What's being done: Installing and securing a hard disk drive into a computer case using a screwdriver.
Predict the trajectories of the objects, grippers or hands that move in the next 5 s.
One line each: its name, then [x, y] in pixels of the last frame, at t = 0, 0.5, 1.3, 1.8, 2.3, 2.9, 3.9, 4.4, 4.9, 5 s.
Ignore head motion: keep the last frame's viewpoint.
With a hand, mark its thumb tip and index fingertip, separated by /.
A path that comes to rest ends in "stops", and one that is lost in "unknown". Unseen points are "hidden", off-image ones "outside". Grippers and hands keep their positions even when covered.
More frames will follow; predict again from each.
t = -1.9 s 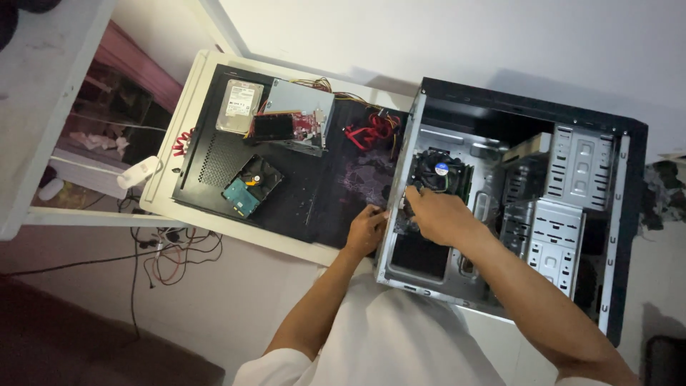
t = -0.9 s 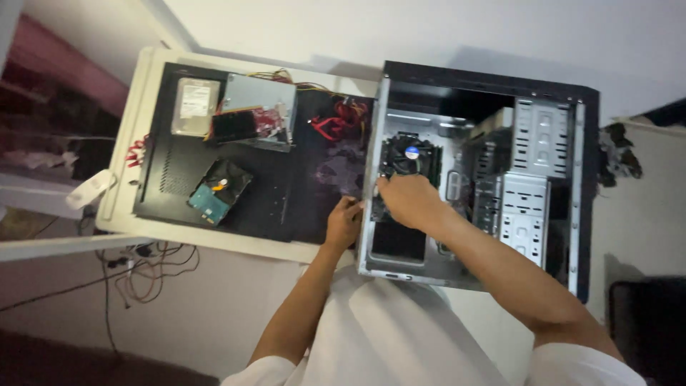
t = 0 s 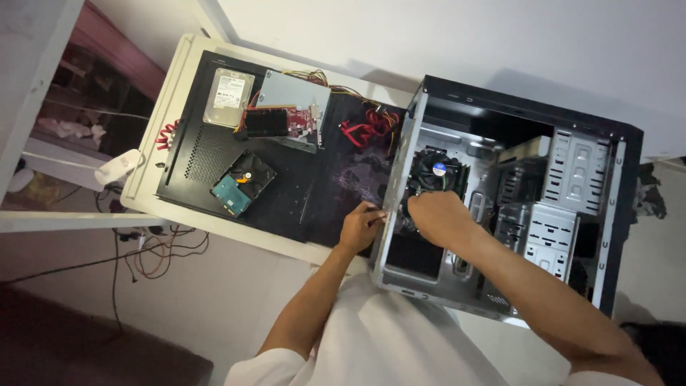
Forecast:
black-handled screwdriver: hidden hidden hidden hidden hidden hidden [659, 303] [662, 318] [655, 293] [648, 289]
left hand: [384, 220]/[385, 214] [381, 219]/[385, 214] [381, 219]/[384, 215] [378, 220]/[385, 214] [382, 220]/[385, 213] [381, 218]/[383, 214] [395, 233]/[390, 194] [388, 225]/[390, 189] [349, 202]/[329, 166] [304, 181]/[271, 154]
right hand: [426, 218]/[422, 214] [422, 215]/[420, 213] [416, 217]/[413, 212] [414, 213]/[414, 216] [410, 212]/[409, 218] [410, 206]/[411, 214] [667, 331]/[634, 309] [651, 323]/[672, 328] [655, 291]/[652, 275] [628, 283]/[637, 273]

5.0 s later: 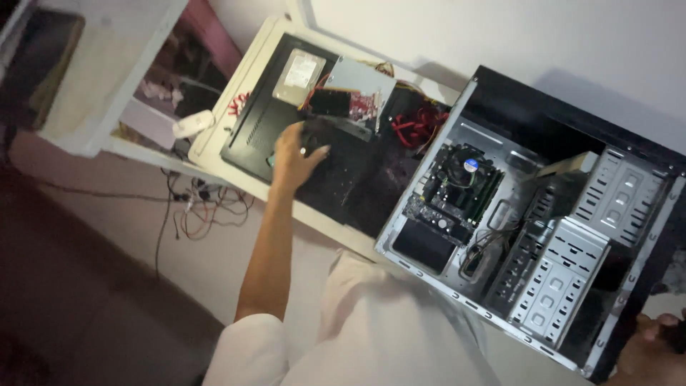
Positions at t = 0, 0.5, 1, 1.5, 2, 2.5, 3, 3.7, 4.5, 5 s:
Toshiba hard drive with teal circuit board: [305, 145] [303, 150] [366, 135] [615, 98] [635, 93] [611, 102] [618, 91] [627, 87] [586, 107] [590, 106]
black-handled screwdriver: [675, 335] outside outside outside outside outside outside outside outside outside
left hand: [331, 153]/[307, 124] [314, 169]/[284, 137] [347, 142]/[347, 122] [551, 82]/[612, 104] [559, 101]/[613, 120] [530, 108]/[590, 129] [537, 92]/[608, 121] [549, 95]/[611, 115] [572, 128]/[548, 121] [575, 126]/[550, 118]
right hand: [653, 324]/[666, 316] outside/[671, 317] outside outside outside outside outside outside outside outside

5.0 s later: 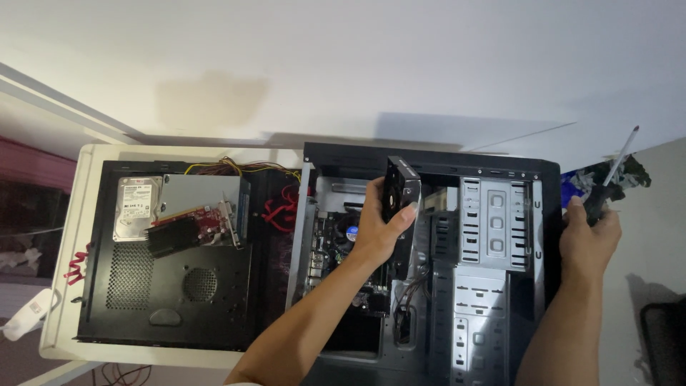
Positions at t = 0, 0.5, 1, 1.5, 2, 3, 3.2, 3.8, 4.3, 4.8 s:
Toshiba hard drive with teal circuit board: [402, 214] [400, 223] [412, 216] [416, 206] [418, 205] [415, 229] [413, 227] [411, 226] [414, 218] [408, 214]
left hand: [413, 209]/[398, 182] [389, 203]/[418, 187] [415, 208]/[406, 186] [419, 205]/[404, 176] [412, 198]/[395, 177] [370, 184]/[427, 192] [376, 187]/[422, 178] [414, 219]/[414, 168] [442, 248]/[408, 171] [437, 252]/[393, 168]

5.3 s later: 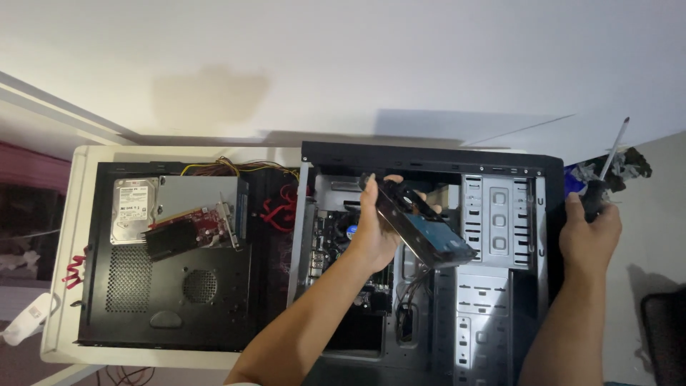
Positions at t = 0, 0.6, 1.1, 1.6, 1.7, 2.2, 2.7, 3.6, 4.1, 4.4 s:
Toshiba hard drive with teal circuit board: [422, 222] [388, 210] [384, 209] [374, 213] [376, 216] [396, 213] [411, 201] [429, 211] [421, 212] [404, 202]
left hand: [369, 178]/[403, 182] [333, 179]/[390, 187] [329, 181]/[382, 186] [330, 182]/[388, 178] [333, 180]/[393, 173] [368, 180]/[415, 182] [400, 186]/[387, 189] [429, 223]/[419, 200] [419, 214]/[405, 208] [409, 200]/[396, 175]

